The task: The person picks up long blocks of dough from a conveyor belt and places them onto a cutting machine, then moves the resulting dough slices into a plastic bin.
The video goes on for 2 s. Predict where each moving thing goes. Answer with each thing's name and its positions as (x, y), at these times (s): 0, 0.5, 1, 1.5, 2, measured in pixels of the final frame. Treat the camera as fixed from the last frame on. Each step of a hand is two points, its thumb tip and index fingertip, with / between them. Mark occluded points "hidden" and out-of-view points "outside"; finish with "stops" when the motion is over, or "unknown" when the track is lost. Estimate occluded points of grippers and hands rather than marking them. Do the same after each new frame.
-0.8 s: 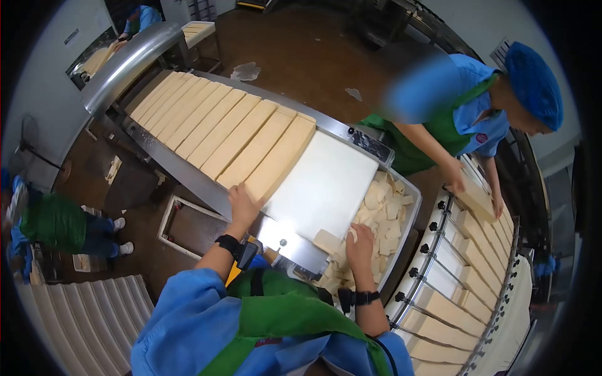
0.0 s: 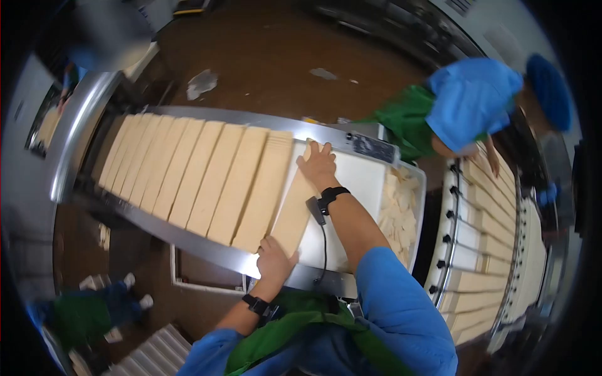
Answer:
long beige dough block: (294, 208) (389, 233) (463, 257) (467, 259) (460, 257)
left hand: (298, 253)/(270, 239) (353, 256)/(350, 229) (454, 263)/(467, 243) (456, 264)/(466, 248) (452, 260)/(461, 248)
right hand: (302, 161)/(316, 144) (417, 215)/(435, 219) (481, 257)/(477, 262) (484, 260)/(482, 263) (479, 256)/(485, 264)

